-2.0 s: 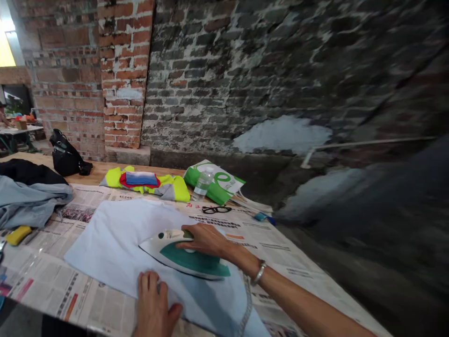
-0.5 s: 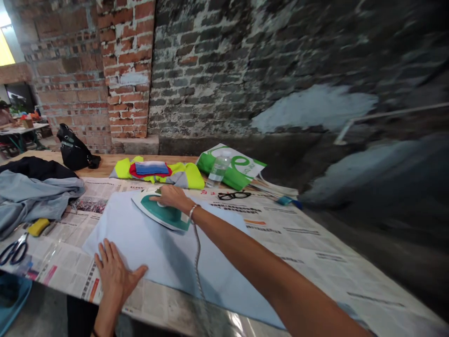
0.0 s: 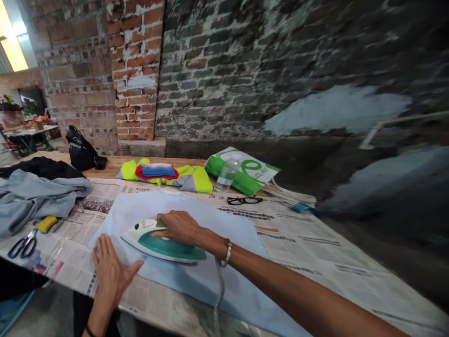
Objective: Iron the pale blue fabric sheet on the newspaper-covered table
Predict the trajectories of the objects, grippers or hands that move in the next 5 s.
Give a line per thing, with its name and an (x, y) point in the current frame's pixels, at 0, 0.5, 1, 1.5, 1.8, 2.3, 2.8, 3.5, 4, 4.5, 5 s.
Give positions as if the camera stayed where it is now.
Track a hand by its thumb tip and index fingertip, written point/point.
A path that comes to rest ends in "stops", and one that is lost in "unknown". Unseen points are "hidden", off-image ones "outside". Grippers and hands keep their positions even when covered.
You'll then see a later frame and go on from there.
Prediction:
teal and white iron: (163, 243) (140, 209) (188, 256) (263, 250) (248, 257) (240, 216) (276, 274) (254, 234) (215, 229) (214, 250) (186, 230)
left hand: (137, 260)/(107, 239) (131, 262)/(101, 242) (130, 259)/(100, 239) (136, 252)/(111, 230) (211, 287)/(203, 265) (216, 291)/(208, 266) (216, 294)/(213, 273) (225, 302)/(211, 275) (223, 302)/(207, 275) (167, 269)/(156, 252) (165, 270)/(147, 249)
right hand: (148, 233)/(161, 228) (130, 196)/(140, 194) (175, 239)/(186, 236) (239, 220)/(257, 226) (221, 234)/(235, 233) (220, 201)/(235, 200) (248, 247)/(263, 246) (235, 209)/(250, 210) (199, 209)/(213, 209) (195, 231)/(208, 229) (169, 212)/(183, 210)

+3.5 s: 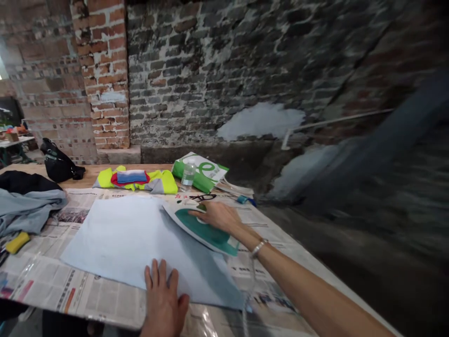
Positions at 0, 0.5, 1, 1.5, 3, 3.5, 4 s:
teal and white iron: (201, 228) (173, 228) (170, 246) (149, 232) (166, 264) stops
pale blue fabric sheet: (144, 243) (144, 243) (144, 243) (144, 243) (144, 243) (147, 230) (155, 236)
left hand: (187, 293)/(175, 271) (186, 294)/(173, 272) (137, 272)/(128, 257) (137, 273)/(121, 255) (76, 242)/(66, 239) unknown
right hand: (189, 209)/(201, 209) (162, 212)/(175, 210) (158, 232)/(170, 229) (137, 217)/(150, 214) (207, 228)/(210, 225) (222, 278)/(235, 296) (241, 288)/(263, 299)

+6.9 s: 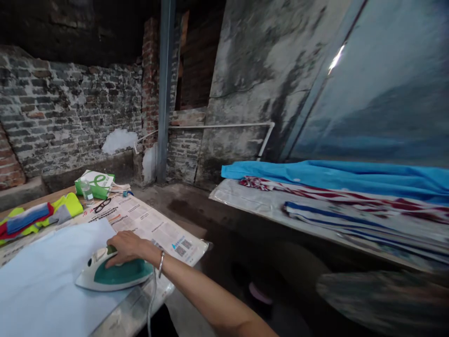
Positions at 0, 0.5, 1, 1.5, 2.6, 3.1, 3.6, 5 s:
teal and white iron: (116, 271) (114, 276) (95, 290) (105, 284) (85, 290) (97, 263) (92, 271) (97, 274)
right hand: (104, 269)/(113, 253) (105, 270)/(111, 251) (83, 282)/(97, 263) (93, 260)/(106, 250) (75, 269)/(90, 256) (92, 248)/(105, 242) (87, 258)/(99, 248) (80, 268)/(94, 250)

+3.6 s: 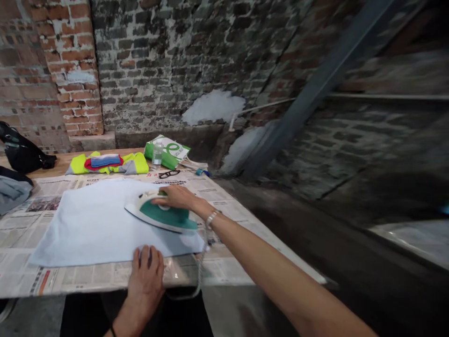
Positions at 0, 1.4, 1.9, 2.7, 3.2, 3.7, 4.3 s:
teal and white iron: (161, 213) (156, 213) (160, 213) (142, 229) (123, 205) (137, 235) (129, 222)
right hand: (151, 203)/(161, 201) (147, 206)/(158, 199) (150, 209)/(163, 202) (131, 220)/(140, 215) (121, 196)/(126, 200) (131, 225)/(136, 222) (120, 212)/(127, 209)

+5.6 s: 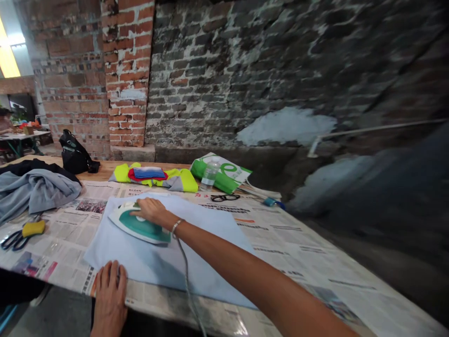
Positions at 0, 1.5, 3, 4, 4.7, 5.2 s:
teal and white iron: (140, 225) (237, 228) (275, 251) (228, 265) (285, 257) (210, 243)
left hand: (117, 293)/(124, 269) (166, 255)/(162, 240) (139, 213)/(132, 204) stops
right hand: (130, 213)/(139, 208) (228, 210)/(239, 206) (257, 205)/(264, 223) (213, 224)/(224, 239) (271, 217)/(284, 233) (200, 210)/(208, 222)

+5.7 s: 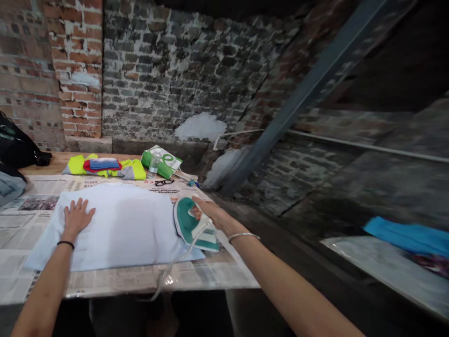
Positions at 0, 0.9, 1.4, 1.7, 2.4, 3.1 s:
teal and white iron: (195, 225) (117, 239) (204, 241) (161, 215) (167, 210) (138, 238)
left hand: (92, 210)/(86, 202) (65, 236)/(60, 224) (66, 238)/(60, 226) (65, 239)/(59, 227) (64, 236)/(58, 224) (59, 258)/(52, 248)
right hand: (190, 196)/(193, 205) (101, 207)/(108, 221) (191, 210)/(203, 220) (151, 188)/(157, 196) (162, 186)/(163, 197) (121, 210)/(133, 218)

